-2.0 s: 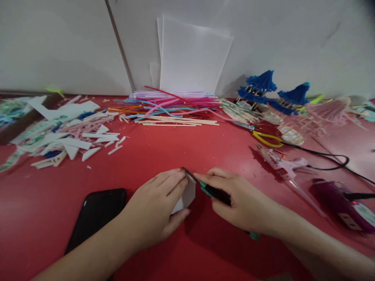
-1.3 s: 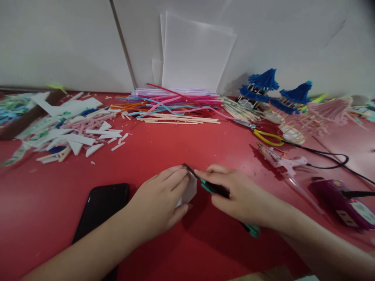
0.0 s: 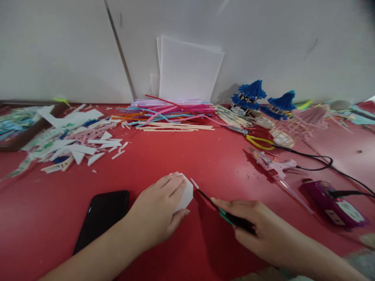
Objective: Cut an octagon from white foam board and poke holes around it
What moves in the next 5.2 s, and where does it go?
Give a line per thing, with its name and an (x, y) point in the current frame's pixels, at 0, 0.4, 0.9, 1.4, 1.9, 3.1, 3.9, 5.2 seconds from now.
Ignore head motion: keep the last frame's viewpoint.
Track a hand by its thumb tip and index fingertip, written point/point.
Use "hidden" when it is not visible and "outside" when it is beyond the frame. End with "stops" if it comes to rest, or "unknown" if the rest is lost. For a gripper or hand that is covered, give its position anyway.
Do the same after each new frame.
white foam board octagon: (178, 194) (185, 198) (185, 198) (185, 198) (185, 198) (184, 204) stops
green and black utility knife: (234, 219) (224, 164) (224, 166) (225, 166) (225, 166) (220, 208) stops
left hand: (188, 211)/(189, 184) (191, 175)/(195, 170) (195, 173)/(193, 175) (190, 177)/(191, 181) (114, 130)/(112, 130) (194, 233)/(193, 195) (195, 230)/(195, 194) (194, 226)/(197, 200)
right hand: (241, 231)/(206, 201) (220, 159)/(214, 136) (220, 157)/(215, 137) (220, 158)/(214, 137) (220, 157)/(215, 138) (219, 213)/(197, 188) (221, 214)/(196, 190) (215, 210)/(193, 187)

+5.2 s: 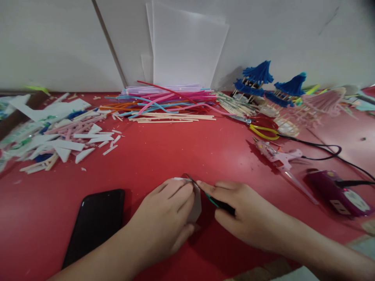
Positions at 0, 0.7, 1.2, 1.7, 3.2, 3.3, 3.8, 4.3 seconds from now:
white foam board octagon: (185, 202) (186, 202) (177, 192) (179, 195) (174, 196) stops
green and black utility knife: (222, 205) (244, 231) (247, 206) (219, 197) (221, 193) (224, 189) (230, 173) (238, 165)
tiny white foam offcut: hidden (202, 189) (214, 169) (186, 170) (186, 170) (186, 170) hidden hidden
left hand: (196, 223)/(198, 195) (197, 224)/(197, 189) (178, 202)/(179, 190) (178, 216)/(192, 192) (183, 200)/(174, 162) (166, 166)/(165, 155) (183, 158)/(184, 160) unknown
right hand: (218, 206)/(193, 182) (244, 235)/(210, 204) (246, 207)/(220, 181) (219, 202)/(194, 177) (217, 196)/(193, 171) (219, 184)/(198, 158) (223, 165)/(211, 142) (231, 156)/(222, 133)

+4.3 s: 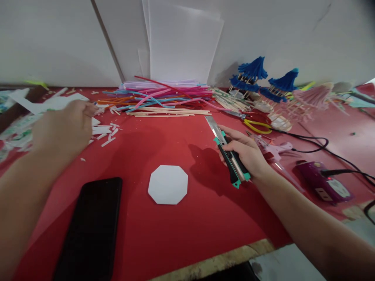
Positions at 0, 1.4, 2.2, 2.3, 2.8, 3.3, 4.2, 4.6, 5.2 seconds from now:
white foam board octagon: (168, 184) (182, 165) (184, 166) (184, 166) (184, 167) (184, 167) (174, 186) stops
green and black utility knife: (229, 156) (223, 174) (224, 172) (224, 172) (225, 172) (225, 173) (220, 184) (218, 181) (214, 183)
right hand: (222, 147)/(215, 126) (203, 169)/(207, 156) (205, 162)/(208, 154) (205, 162)/(209, 154) (205, 162)/(208, 153) (205, 163)/(207, 154) (209, 179)/(199, 157) (209, 179)/(191, 160) (208, 184)/(186, 169)

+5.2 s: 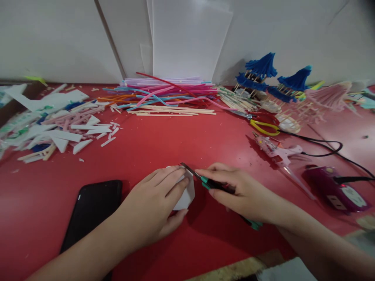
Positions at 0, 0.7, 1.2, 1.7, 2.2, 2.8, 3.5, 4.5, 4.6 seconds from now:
white foam board octagon: (179, 190) (178, 190) (178, 189) (178, 189) (177, 188) (178, 199) (178, 199) (180, 173) (187, 169)
green and black utility knife: (220, 188) (219, 187) (215, 185) (218, 188) (239, 212) (234, 154) (231, 154) (232, 157) (231, 157)
left hand: (181, 205)/(190, 181) (181, 205)/(190, 181) (181, 204)/(190, 180) (180, 203)/(190, 181) (183, 205)/(191, 180) (199, 176)/(206, 175) (113, 127)/(114, 132) (187, 193)/(179, 148) (195, 193)/(177, 134)
right hand: (213, 189)/(190, 173) (214, 189)/(190, 173) (210, 187)/(188, 171) (213, 191)/(190, 176) (233, 213)/(207, 189) (227, 143)/(217, 122) (224, 141)/(215, 126) (223, 143)/(216, 135) (222, 144)/(217, 139)

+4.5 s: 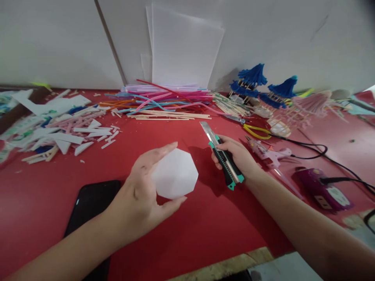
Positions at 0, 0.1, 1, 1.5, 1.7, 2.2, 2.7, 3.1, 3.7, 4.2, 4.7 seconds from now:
white foam board octagon: (175, 173) (181, 169) (182, 171) (186, 149) (184, 152) (182, 162) (185, 159) (183, 158) (181, 176) (179, 185) (179, 185)
green and black utility knife: (224, 158) (224, 159) (217, 171) (218, 162) (217, 164) (221, 163) (222, 160) (221, 161) (219, 165) (199, 192) (198, 194)
left hand: (181, 192)/(174, 149) (187, 190)/(171, 137) (177, 191)/(172, 143) (170, 162)/(163, 151) (171, 164)/(164, 148) (166, 162)/(167, 149) (171, 167)/(167, 146) (170, 166)/(168, 146) (168, 170)/(166, 162) (182, 199)/(175, 203) (176, 189)/(170, 200)
right hand: (216, 146)/(210, 139) (215, 146)/(211, 142) (200, 165)/(202, 156) (198, 161)/(207, 152) (196, 165)/(205, 155) (203, 157)/(208, 149) (205, 157)/(211, 147) (203, 157)/(209, 149) (201, 160)/(206, 150) (176, 195)/(179, 177) (174, 193)/(178, 178)

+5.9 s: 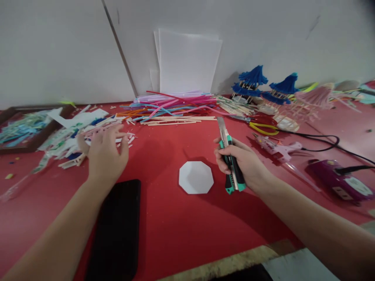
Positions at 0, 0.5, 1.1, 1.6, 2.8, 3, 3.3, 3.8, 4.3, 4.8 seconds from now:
white foam board octagon: (196, 177) (196, 177) (196, 176) (192, 169) (177, 179) (178, 177) (175, 182) (175, 183) stops
green and black utility knife: (230, 158) (225, 162) (225, 161) (227, 160) (216, 167) (213, 169) (212, 175) (209, 179) stops
left hand: (127, 140)/(124, 130) (159, 152)/(145, 163) (195, 198)/(191, 156) (181, 161)/(188, 166) (182, 163)/(178, 160) (181, 168)/(178, 163) (181, 168)/(180, 163) (183, 172)/(181, 169) stops
right hand: (220, 151)/(217, 143) (213, 153)/(213, 147) (213, 153)/(211, 146) (210, 163)/(212, 147) (215, 174)/(207, 164) (216, 177)/(202, 174) (218, 180)/(202, 184) (218, 184)/(201, 188) stops

